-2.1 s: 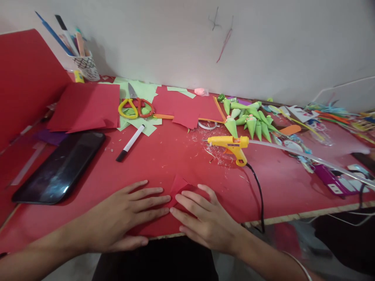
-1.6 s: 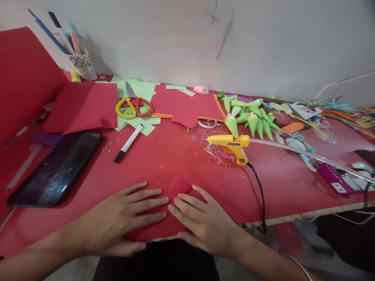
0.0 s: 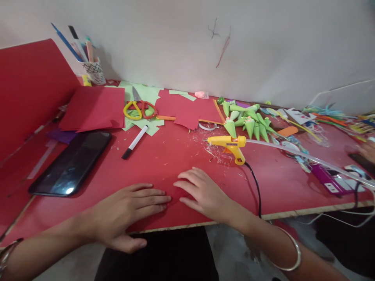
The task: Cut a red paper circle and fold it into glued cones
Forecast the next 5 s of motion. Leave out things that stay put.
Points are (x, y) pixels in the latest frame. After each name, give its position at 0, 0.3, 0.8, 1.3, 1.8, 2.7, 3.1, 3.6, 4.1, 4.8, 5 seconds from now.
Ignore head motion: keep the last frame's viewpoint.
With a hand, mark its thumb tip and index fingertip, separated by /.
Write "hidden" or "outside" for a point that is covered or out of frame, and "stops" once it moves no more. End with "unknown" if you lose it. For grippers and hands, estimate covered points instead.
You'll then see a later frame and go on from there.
folded red paper cone: (176, 193) (175, 191) (172, 190) (172, 190) (171, 190) (172, 192) (177, 196) (183, 192) (183, 190) (180, 186) (179, 185)
left hand: (143, 242)/(170, 211) (141, 241)/(170, 210) (140, 231)/(169, 213) (142, 236)/(173, 208) (141, 242)/(173, 210) (141, 239)/(169, 215) (139, 239)/(169, 213) (138, 235)/(169, 212) (140, 235)/(169, 210) (136, 236)/(168, 222) (147, 220)/(173, 211)
right hand: (181, 198)/(175, 184) (178, 201)/(179, 194) (173, 197)/(176, 197) (173, 197)/(176, 195) (173, 197)/(176, 195) (173, 200)/(176, 195) (172, 204)/(179, 194) (198, 187)/(195, 182) (183, 230)/(172, 198) unknown

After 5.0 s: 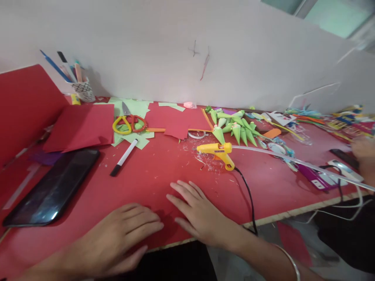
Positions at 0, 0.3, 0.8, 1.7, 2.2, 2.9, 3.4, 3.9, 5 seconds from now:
folded red paper cone: (171, 199) (170, 186) (172, 180) (167, 168) (164, 170) (167, 172) (168, 170) (167, 173) (167, 173)
yellow hot glue gun: (218, 151) (218, 151) (218, 151) (216, 147) (209, 125) (190, 154) (186, 159) (185, 160) (188, 157)
left hand: (138, 242)/(165, 228) (159, 194)/(170, 179) (172, 177)/(176, 158) (161, 177)/(168, 165) (162, 174)/(168, 162) (162, 173)/(173, 167) stops
right hand: (175, 222)/(166, 199) (179, 202)/(170, 197) (183, 182)/(179, 187) (223, 157)/(222, 157) (211, 138)/(212, 134) (194, 168)/(199, 158) (192, 170)/(196, 160) (194, 168)/(196, 161) (201, 163)/(203, 161)

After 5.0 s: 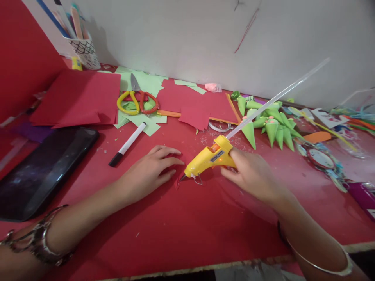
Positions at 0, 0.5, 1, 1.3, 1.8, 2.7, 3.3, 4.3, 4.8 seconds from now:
folded red paper cone: (178, 171) (178, 172) (178, 172) (179, 172) (178, 172) (176, 166) (160, 175) (174, 170) (180, 170)
yellow hot glue gun: (212, 157) (216, 152) (219, 148) (222, 144) (225, 143) (230, 133) (227, 139) (229, 139) (231, 137)
left hand: (172, 169)/(184, 166) (173, 169)/(184, 167) (173, 168)/(185, 167) (173, 168)/(184, 167) (173, 168)/(184, 167) (166, 161)/(173, 144) (160, 155)/(163, 134) (161, 155)/(166, 163) (165, 163)/(171, 165)
right hand: (224, 164)/(226, 163) (229, 159)/(227, 152) (230, 157)/(231, 150) (232, 155)/(235, 150) (235, 153)/(235, 146) (229, 145)/(226, 138) (225, 151)/(221, 142) (228, 152)/(223, 140) (232, 151)/(234, 133)

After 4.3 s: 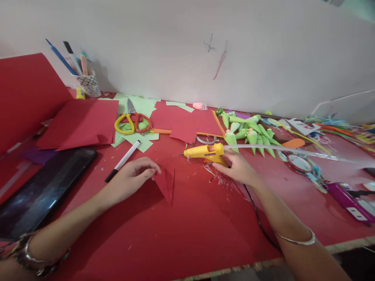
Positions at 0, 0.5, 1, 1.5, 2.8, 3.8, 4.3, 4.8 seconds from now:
folded red paper cone: (165, 182) (171, 182) (170, 181) (172, 178) (177, 183) (177, 181) (173, 178) (174, 180)
left hand: (153, 169)/(158, 176) (157, 176)/(163, 177) (163, 178)/(158, 183) (163, 174)/(161, 176) (165, 185)/(167, 190) (167, 185)/(156, 193) (165, 185)/(155, 187) (162, 185)/(175, 185)
right hand: (214, 163)/(209, 152) (216, 162)/(218, 146) (220, 169)/(239, 169) (200, 198)/(190, 188) (192, 185)/(192, 191) (195, 183)/(195, 185) (189, 188)/(184, 187) (186, 189)/(181, 187)

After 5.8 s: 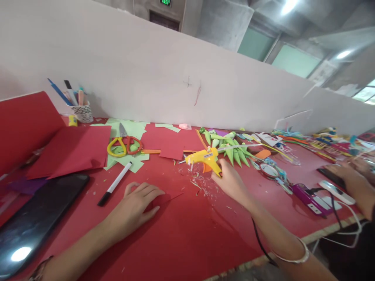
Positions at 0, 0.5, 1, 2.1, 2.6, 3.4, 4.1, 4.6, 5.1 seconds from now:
folded red paper cone: (171, 193) (167, 195) (166, 194) (160, 191) (154, 191) (152, 190) (153, 200) (149, 202) (144, 201)
yellow hot glue gun: (206, 158) (224, 168) stops
left hand: (155, 205)/(164, 198) (154, 203)/(163, 190) (157, 206)/(162, 189) (151, 186)/(151, 194) (160, 193)/(162, 202) (153, 186)/(149, 203) (156, 190)/(161, 201) (156, 189)/(161, 199) (152, 208)/(154, 200)
right hand: (215, 172)/(214, 166) (229, 178)/(229, 170) (229, 183)/(232, 174) (166, 199)/(168, 201) (160, 202)/(165, 210) (160, 211)/(162, 223) (159, 215)/(166, 227) (158, 224)/(165, 231) (158, 222)/(162, 228)

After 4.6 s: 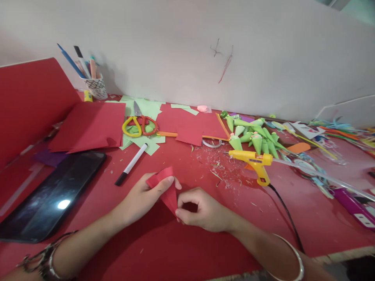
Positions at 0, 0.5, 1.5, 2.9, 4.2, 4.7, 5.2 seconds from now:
folded red paper cone: (166, 189) (161, 188) (177, 206) (162, 177) (162, 173) (163, 179) (161, 184)
left hand: (174, 176)/(179, 187) (173, 201)/(173, 189) (185, 219)/(187, 196) (175, 185)/(170, 186) (170, 175)/(172, 183) (170, 184)/(175, 185) (170, 189)/(173, 182)
right hand: (176, 213)/(183, 222) (175, 211)/(180, 218) (173, 210)/(168, 207) (175, 199)/(174, 210) (185, 184)/(182, 190) (182, 185)/(177, 204) (180, 192)/(179, 206)

